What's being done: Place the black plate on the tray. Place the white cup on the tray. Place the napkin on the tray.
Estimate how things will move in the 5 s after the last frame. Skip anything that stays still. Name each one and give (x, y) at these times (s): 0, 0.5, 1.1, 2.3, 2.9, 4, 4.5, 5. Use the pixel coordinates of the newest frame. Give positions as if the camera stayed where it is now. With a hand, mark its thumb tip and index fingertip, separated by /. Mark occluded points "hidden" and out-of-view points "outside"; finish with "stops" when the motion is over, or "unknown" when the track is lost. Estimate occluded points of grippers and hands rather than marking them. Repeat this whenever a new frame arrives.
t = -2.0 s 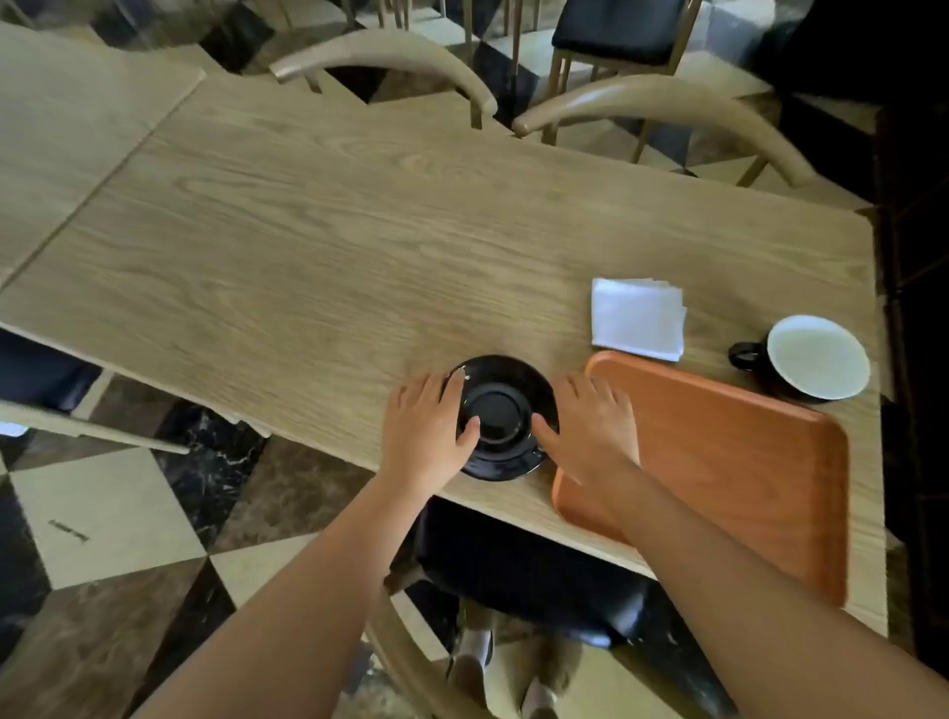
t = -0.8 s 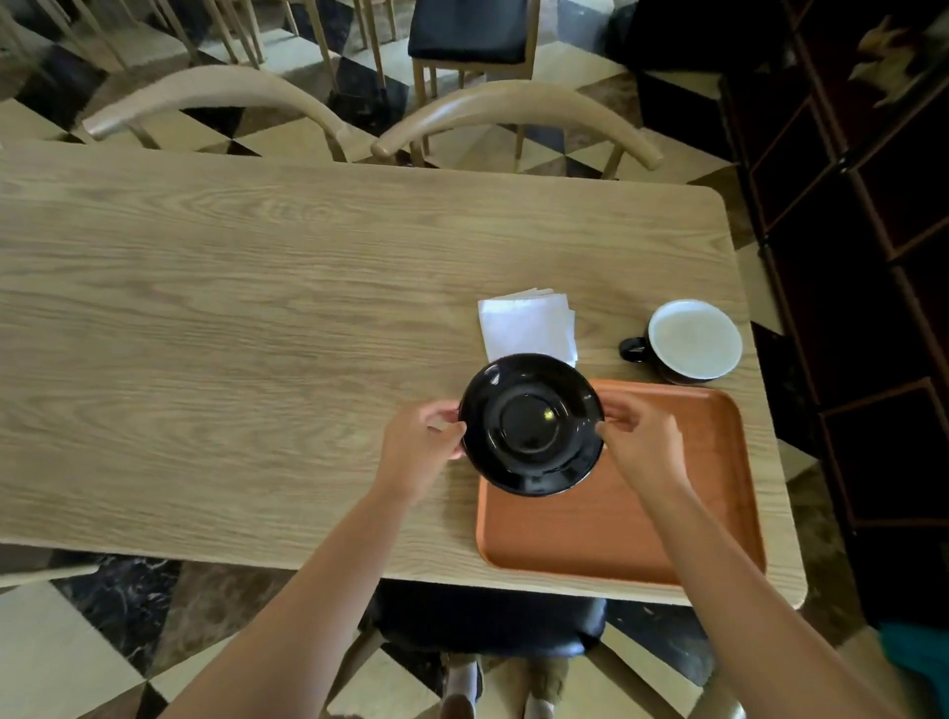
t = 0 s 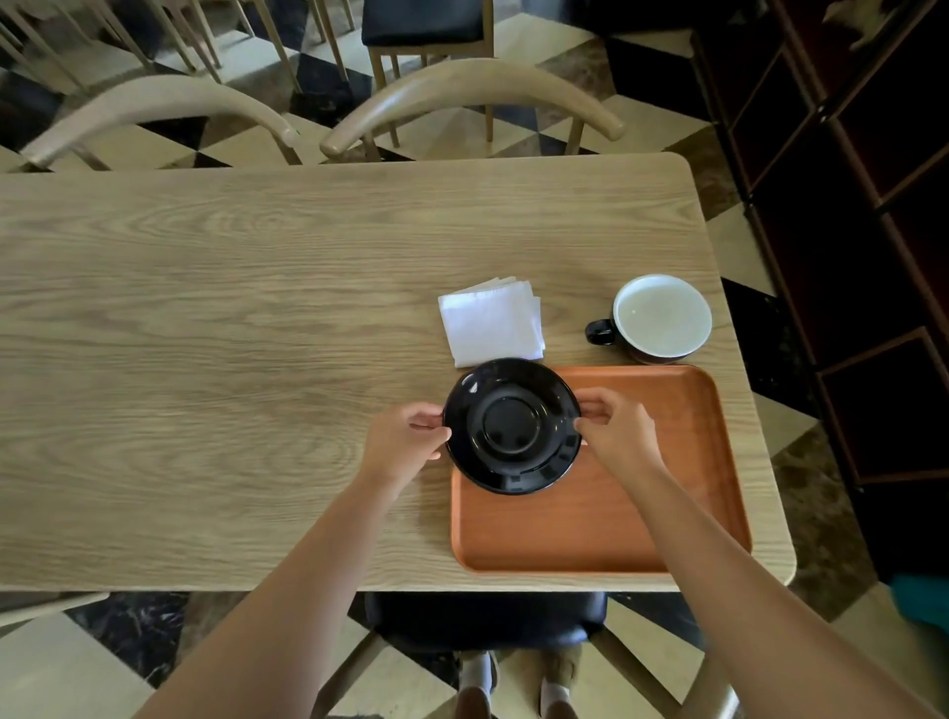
black cup with white interior: (660, 319) (660, 319) (658, 319) (695, 388) stops
white folded napkin: (491, 322) (491, 322) (491, 322) (491, 322) (491, 322) (490, 317) (560, 342) (685, 519)
left hand: (446, 433)/(446, 413) (464, 396)/(462, 375) (631, 350)/(623, 314) (661, 419)/(643, 394) (556, 356)/(536, 331) (451, 328)/(460, 321) (510, 351)/(520, 345) (621, 522)/(658, 517)
right hand: (579, 422)/(567, 400) (632, 395)/(628, 372) (689, 372)/(687, 345) (735, 424)/(728, 416) (627, 354)/(627, 325) (545, 322)/(531, 308) (620, 349)/(614, 310) (733, 525)/(726, 485)

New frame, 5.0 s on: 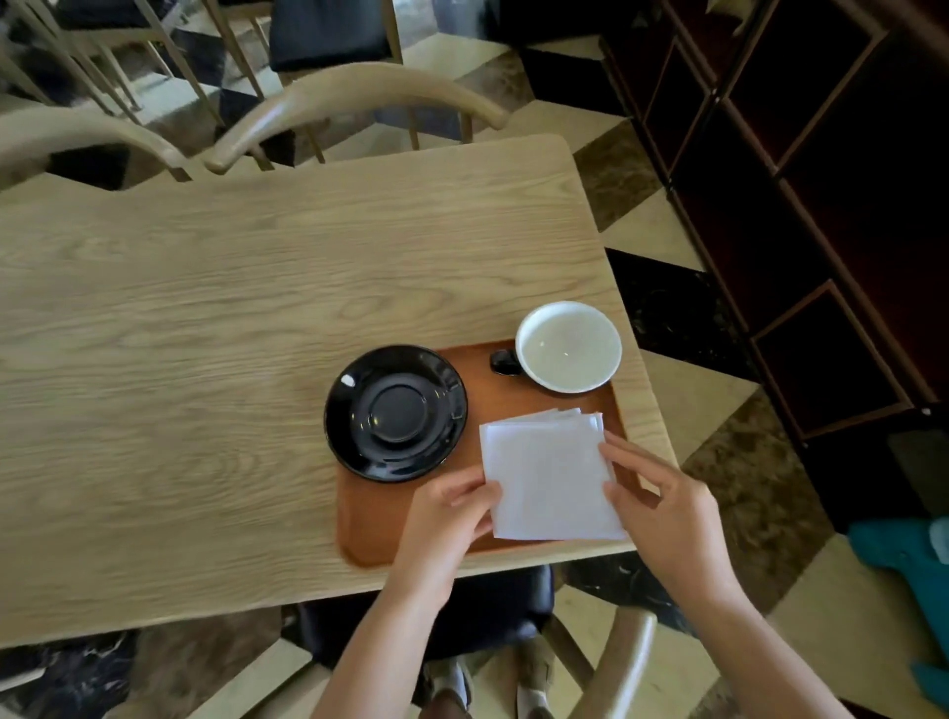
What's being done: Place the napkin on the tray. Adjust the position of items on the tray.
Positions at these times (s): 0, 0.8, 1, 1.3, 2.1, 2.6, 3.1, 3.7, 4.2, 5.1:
black cup with white interior: (568, 348) (568, 348) (568, 348) (568, 348) (568, 348) (568, 348) (567, 349) (540, 363) stops
left hand: (497, 492)/(527, 479) (567, 562)/(564, 493) (554, 548)/(551, 479) (440, 513)/(424, 457) (408, 571)/(397, 507) (442, 504)/(424, 446) (548, 400)/(526, 367) (511, 406)/(496, 386) (545, 479)/(533, 436) (536, 517)/(549, 473)
right hand: (608, 478)/(598, 438) (601, 514)/(584, 476) (591, 494)/(580, 466) (496, 492)/(481, 447) (474, 527)/(468, 491) (487, 467)/(481, 438) (607, 357)/(614, 313) (583, 373)/(583, 329) (603, 440)/(599, 393) (583, 518)/(573, 466)

